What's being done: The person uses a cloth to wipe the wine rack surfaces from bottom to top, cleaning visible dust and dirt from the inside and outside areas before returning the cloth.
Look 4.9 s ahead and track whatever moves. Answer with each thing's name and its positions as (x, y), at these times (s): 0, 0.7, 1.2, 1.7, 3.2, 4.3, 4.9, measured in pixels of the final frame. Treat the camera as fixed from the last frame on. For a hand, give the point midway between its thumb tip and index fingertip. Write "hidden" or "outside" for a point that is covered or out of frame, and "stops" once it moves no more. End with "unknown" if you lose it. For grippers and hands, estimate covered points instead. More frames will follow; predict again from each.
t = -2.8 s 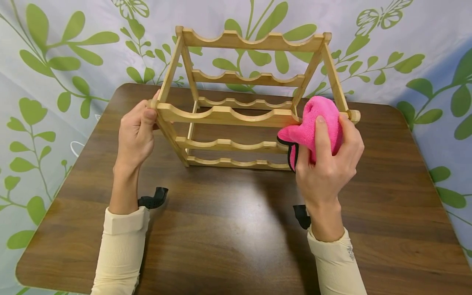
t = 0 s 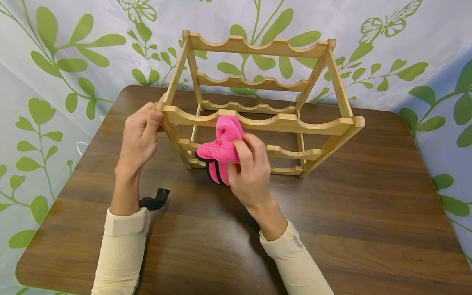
pink cloth with black trim: (223, 149) (254, 152) (275, 152) (287, 153) (227, 177) (207, 158) (227, 159)
right hand: (237, 145) (269, 146) (291, 148) (306, 148) (240, 181) (221, 162) (240, 161)

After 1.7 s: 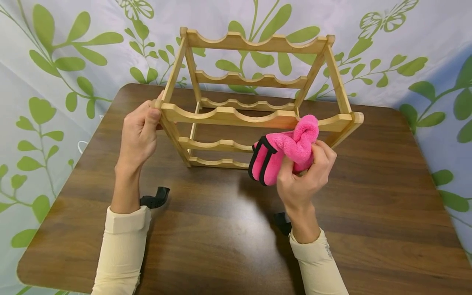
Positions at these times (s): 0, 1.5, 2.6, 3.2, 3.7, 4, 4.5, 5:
pink cloth with black trim: (285, 150) (226, 175) (206, 156) (225, 157) (239, 158) (248, 161) (264, 163) (280, 165)
right hand: (305, 145) (239, 179) (220, 160) (239, 159) (252, 154) (261, 158) (278, 163) (295, 163)

